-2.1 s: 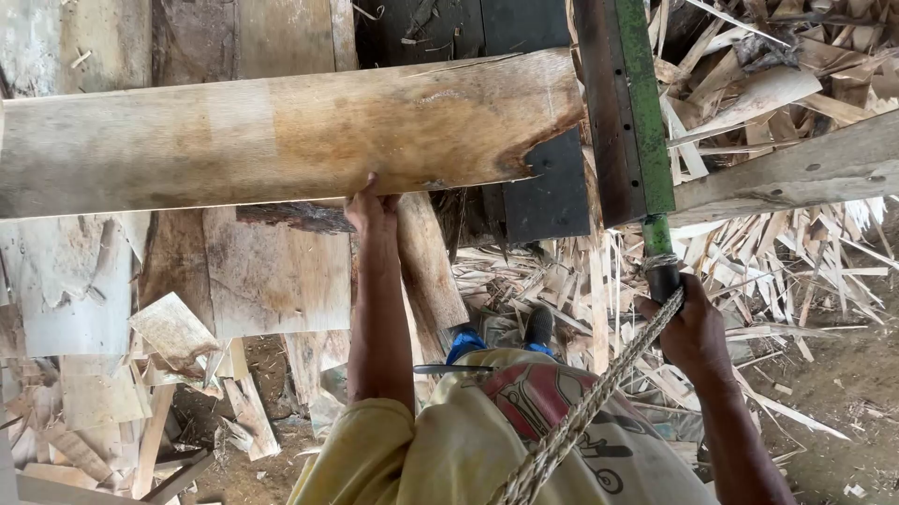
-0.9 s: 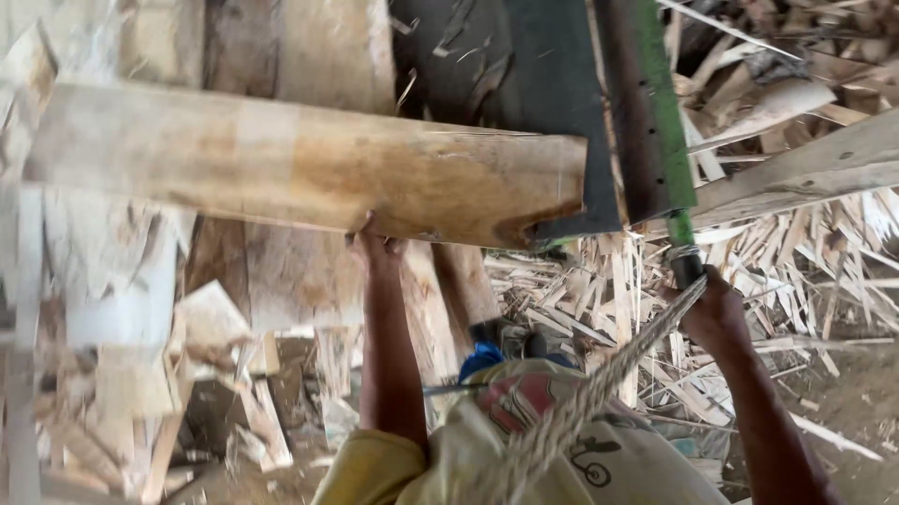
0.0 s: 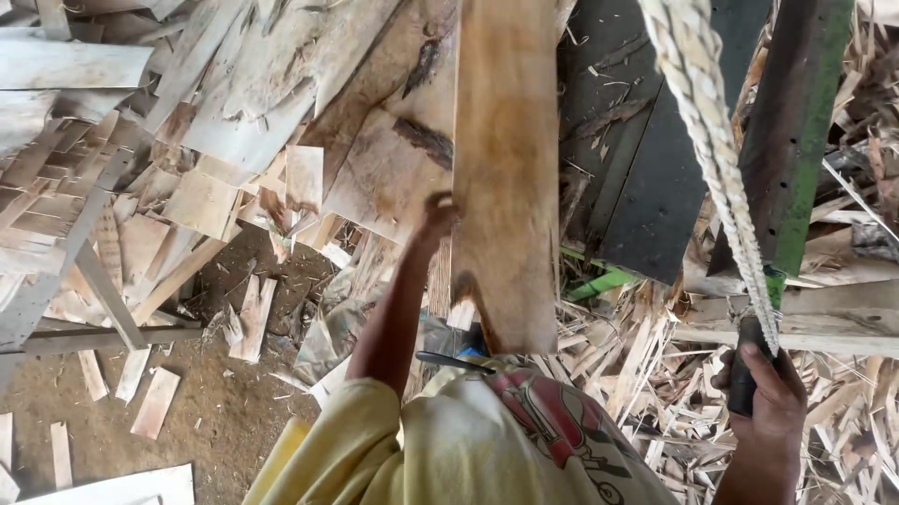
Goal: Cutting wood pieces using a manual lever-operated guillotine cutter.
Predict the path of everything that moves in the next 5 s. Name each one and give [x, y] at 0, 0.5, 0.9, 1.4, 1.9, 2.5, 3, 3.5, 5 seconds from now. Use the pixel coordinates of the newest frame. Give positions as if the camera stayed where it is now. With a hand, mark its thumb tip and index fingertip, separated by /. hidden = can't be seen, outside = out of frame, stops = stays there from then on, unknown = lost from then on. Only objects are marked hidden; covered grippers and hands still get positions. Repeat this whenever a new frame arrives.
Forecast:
tan veneer sheet with dark notched corner: [506, 133] [507, 159] [523, 169] [535, 163] [683, 138] [681, 135] [692, 116] [686, 131] [682, 121]
green guillotine blade lever with black grip: [789, 133] [763, 127] [789, 138] [789, 138] [789, 138] [799, 155] [787, 156] [790, 157] [765, 163]
left hand: [460, 210]/[455, 194] [479, 253]/[475, 249] [483, 249]/[482, 249] [497, 260]/[494, 246] [597, 267]/[593, 253] [621, 277]/[610, 264] [643, 237]/[635, 229] [641, 234]/[629, 227] [642, 224]/[629, 211]
right hand: [748, 346]/[747, 329] [766, 356]/[728, 325] [597, 365]/[583, 352] [588, 366]/[584, 348] [653, 317]/[655, 309] [737, 346]/[765, 313] [724, 347]/[746, 327] [735, 343]/[756, 322] [702, 341]/[721, 335]

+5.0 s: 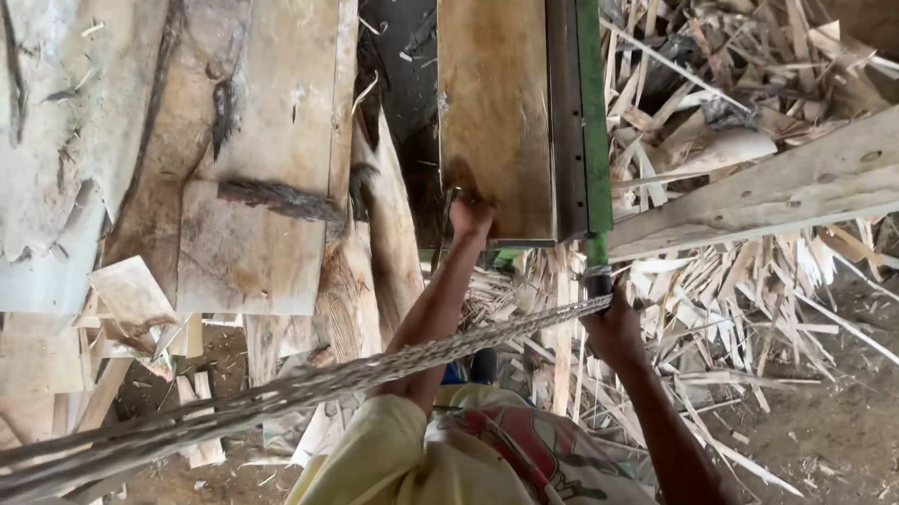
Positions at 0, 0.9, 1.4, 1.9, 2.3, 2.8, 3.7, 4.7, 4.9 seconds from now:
tan veneer sheet with dark notched corner: [493, 84] [467, 149] [453, 174] [422, 167] [137, 241] outside hidden hidden hidden
green guillotine blade lever with black grip: [579, 105] [594, 146] [534, 108] stops
wide pale veneer sheet with ragged edge: [288, 98] [288, 98] [288, 98] [288, 98] [288, 98] [288, 98] [288, 98] [288, 98] [235, 179]
left hand: [499, 200]/[485, 190] [472, 283]/[467, 275] [466, 294]/[451, 291] [426, 295]/[423, 291] [271, 393]/[280, 379] outside [229, 416]/[224, 395] [256, 358]/[269, 354] [244, 352]/[265, 348]
right hand: [582, 306]/[599, 291] [620, 313]/[599, 297] [565, 297]/[560, 301] [518, 356]/[501, 338] [369, 382]/[357, 356] [32, 487]/[33, 437] [269, 416]/[264, 393] [359, 389]/[372, 363] [335, 369]/[344, 346]

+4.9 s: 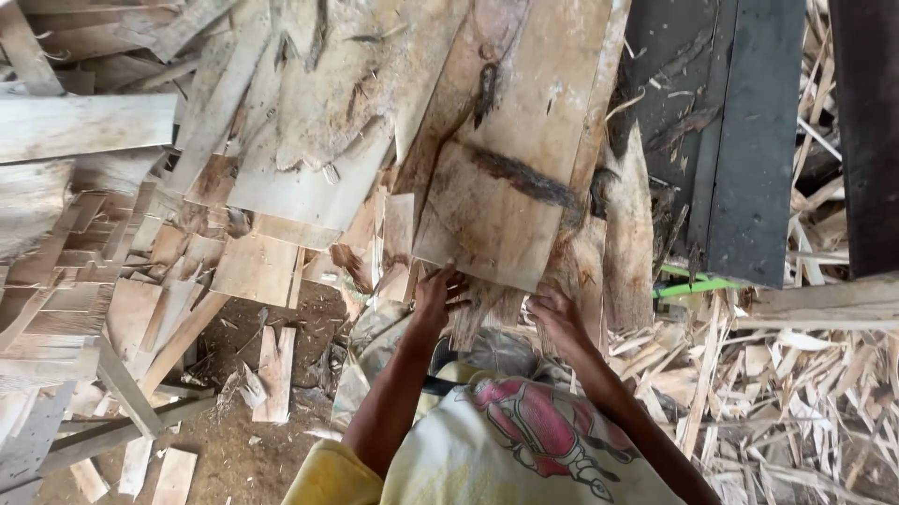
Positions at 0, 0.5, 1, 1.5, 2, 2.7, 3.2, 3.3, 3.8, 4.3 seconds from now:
wide pale veneer sheet with ragged edge: [541, 98] [556, 89] [582, 77] [586, 63] [632, 50] [622, 100] [615, 134] [608, 141] [632, 181] [643, 188]
dark strip of bark: [524, 177] [524, 177] [524, 177] [524, 177] [524, 177] [524, 177] [524, 177] [524, 177] [524, 177] [619, 183]
left hand: [451, 262]/[457, 267] [480, 271]/[487, 276] [484, 273]/[479, 270] [470, 232]/[460, 209] [482, 227]/[458, 189] [486, 226]/[459, 187] [485, 224]/[460, 186] [484, 224]/[461, 186] [501, 216]/[479, 180] [586, 223]/[579, 212]
right hand: [529, 301]/[532, 285] [561, 264]/[561, 262] [602, 261]/[599, 254] [599, 249]/[610, 247] [675, 229]/[700, 237] [661, 308]/[695, 304] [665, 355]/[670, 349] [650, 355]/[688, 356] [666, 384]/[678, 377] [662, 395]/[662, 388]

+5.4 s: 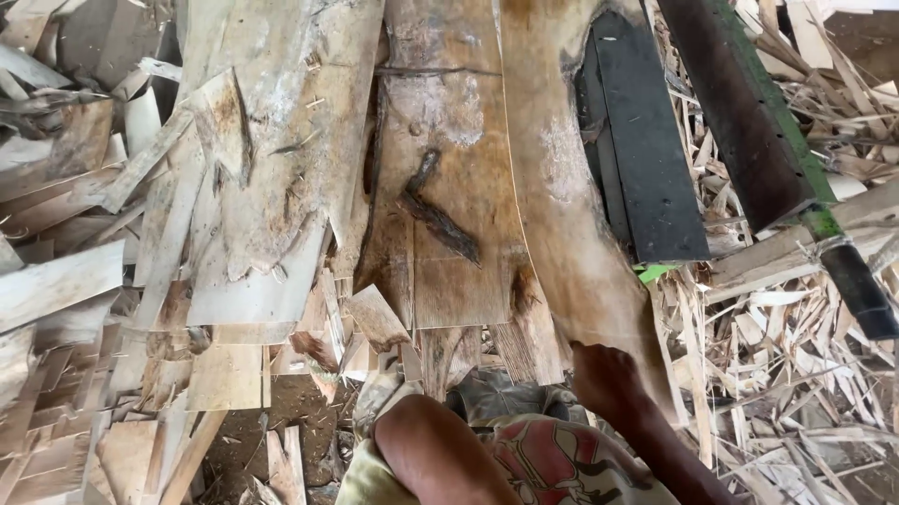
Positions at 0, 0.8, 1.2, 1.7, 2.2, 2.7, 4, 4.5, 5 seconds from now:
wide pale veneer sheet with ragged edge: [559, 175] [571, 175] [577, 162] [566, 172] [465, 245] [375, 248] [554, 207] [575, 194] [624, 168]
left hand: [528, 337]/[524, 295] [555, 269]/[518, 237] [546, 296]/[527, 268] [463, 255]/[500, 230] [377, 279]/[349, 240] [226, 410]/[223, 364] [542, 188]/[519, 199] [566, 194]/[565, 186] [589, 143]/[594, 141]
right hand: [587, 369]/[580, 349] [551, 358]/[560, 340] [598, 356]/[603, 328] [662, 338]/[656, 310] [542, 220]/[579, 167] [414, 211]/[419, 200] [614, 267]/[633, 233] [694, 343]/[697, 341] [763, 334]/[745, 314]

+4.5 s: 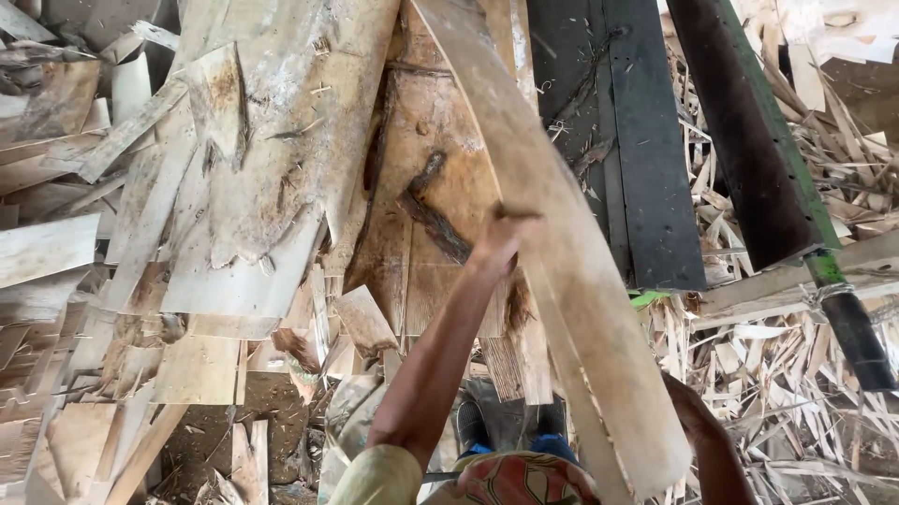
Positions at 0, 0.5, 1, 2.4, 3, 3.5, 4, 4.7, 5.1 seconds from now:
green guillotine blade lever with black grip: [751, 119] [751, 119] [751, 119] [789, 122] [784, 127] [791, 121] [747, 144] [754, 164] [718, 186]
wide pale veneer sheet with ragged edge: [551, 217] [599, 198] [605, 189] [675, 197] [674, 178] [666, 174] [666, 172] [661, 177] [650, 182]
left hand: [539, 221]/[540, 211] [565, 171]/[571, 169] [595, 357]/[576, 328] [674, 373]/[642, 353] [667, 327]/[646, 318] [653, 292]/[634, 283] [645, 266]/[626, 256] [638, 242]/[621, 230] [632, 241]/[618, 236]
right hand: [658, 373]/[661, 370] [722, 371]/[707, 348] [750, 368]/[738, 365] [852, 352]/[851, 338] [850, 348]/[844, 317] [874, 336]/[861, 306] [813, 346]/[821, 322] [825, 337]/[833, 312] [761, 351]/[778, 329]

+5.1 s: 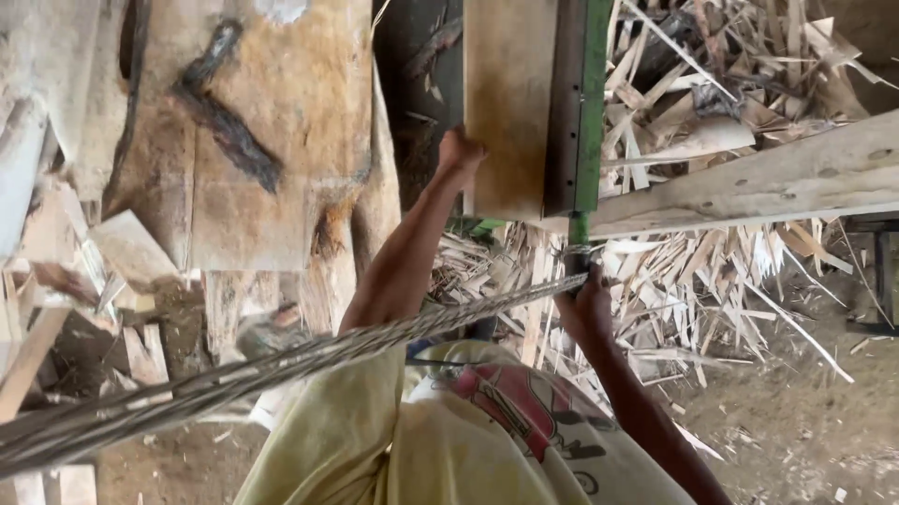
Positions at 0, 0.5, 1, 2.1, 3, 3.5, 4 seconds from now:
green guillotine blade lever with black grip: [579, 91] [594, 58] [613, 56] stops
wide pale veneer sheet with ragged edge: [510, 77] [488, 81] [476, 59] [140, 226] hidden hidden hidden
pale forked veneer offcut: hidden [557, 225] [557, 225] [557, 225] [557, 225] [557, 225] [611, 141]
left hand: [480, 150]/[471, 142] [457, 209]/[450, 196] [449, 222]/[450, 218] [250, 354]/[250, 345] [251, 295]/[252, 274] [468, 199]/[458, 181] [502, 153]/[482, 128]
right hand: [562, 286]/[585, 265] [568, 292]/[591, 274] [512, 310]/[509, 286] [411, 322]/[396, 289] [319, 336]/[306, 326] [472, 323]/[474, 316] [555, 252]/[554, 247]

